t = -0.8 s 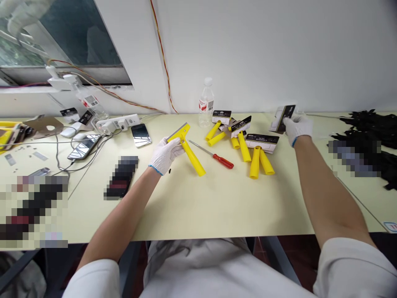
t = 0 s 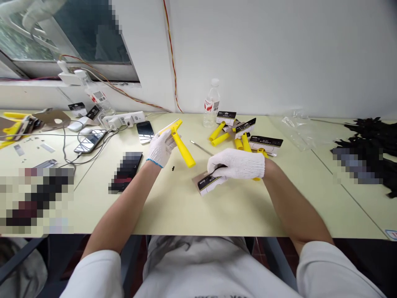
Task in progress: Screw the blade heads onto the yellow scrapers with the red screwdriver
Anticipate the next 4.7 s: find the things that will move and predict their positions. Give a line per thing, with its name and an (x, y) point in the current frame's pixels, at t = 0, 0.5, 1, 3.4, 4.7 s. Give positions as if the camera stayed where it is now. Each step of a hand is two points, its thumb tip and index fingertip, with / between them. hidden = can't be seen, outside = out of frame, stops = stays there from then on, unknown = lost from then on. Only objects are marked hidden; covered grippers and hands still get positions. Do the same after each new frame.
yellow scraper: (179, 142) (189, 146) hidden hidden hidden
yellow scraper: (246, 142) (246, 142) (246, 142) (251, 143) (203, 154)
black and white packaging card: (208, 180) (196, 170) (191, 154) (282, 136) (282, 136)
black and white packaging card: (245, 127) (245, 127) (245, 127) (247, 119) (193, 143)
left hand: (172, 129)/(169, 129) (185, 135)/(181, 135) unknown
right hand: (215, 172)/(213, 177) (198, 155)/(197, 161) (202, 145)/(198, 151) (238, 130)/(246, 131) (205, 143)/(206, 142)

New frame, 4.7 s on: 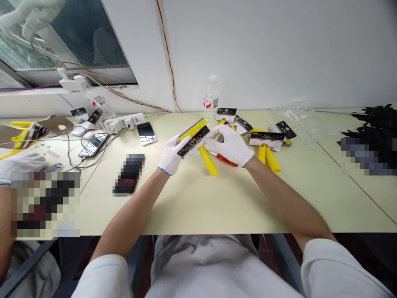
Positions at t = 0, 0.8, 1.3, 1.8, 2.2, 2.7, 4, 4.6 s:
yellow scraper: (204, 152) (175, 133) (167, 144) (170, 147) (179, 149) (180, 149) (183, 139) (182, 139)
black and white packaging card: (194, 142) (207, 130) (212, 125) (239, 121) (260, 118) (263, 120) stops
left hand: (194, 138)/(190, 143) (158, 123)/(159, 126) (159, 122)/(166, 132) (158, 122)/(166, 133) (177, 128)/(178, 134) (182, 133)/(182, 134) (184, 140)/(183, 142) (184, 139)/(181, 141)

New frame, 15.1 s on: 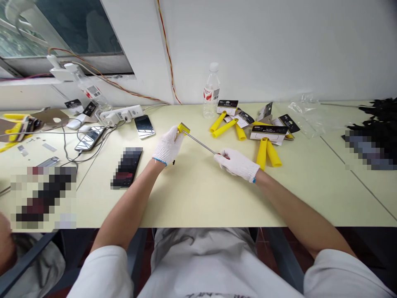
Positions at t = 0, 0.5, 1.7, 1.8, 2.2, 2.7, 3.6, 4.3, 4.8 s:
red-handled screwdriver: (214, 153) (215, 154) (214, 152) (215, 153) (214, 151) (215, 149) (217, 156) (218, 156) (224, 151)
yellow scraper: (181, 132) (181, 132) (181, 132) (180, 132) (180, 132) (179, 132) (180, 137) (181, 143) (178, 142)
left hand: (180, 135)/(178, 138) (181, 135)/(178, 138) (180, 135)/(178, 137) (180, 134)/(178, 137) (179, 134)/(178, 136) (179, 132)/(177, 135) (185, 141)/(179, 140) (183, 146)/(185, 138) unknown
right hand: (212, 155)/(220, 162) (213, 152)/(219, 164) (212, 154)/(221, 162) (215, 150)/(219, 164) (215, 151)/(222, 161) (214, 150)/(228, 159) (218, 155)/(226, 169) (220, 155)/(228, 167) (227, 150)/(234, 160)

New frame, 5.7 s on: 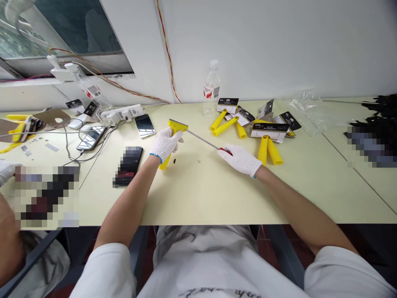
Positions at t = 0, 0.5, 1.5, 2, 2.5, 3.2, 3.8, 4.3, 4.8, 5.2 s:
yellow scraper: (172, 141) (174, 139) (173, 139) (173, 139) (174, 139) (178, 132) stops

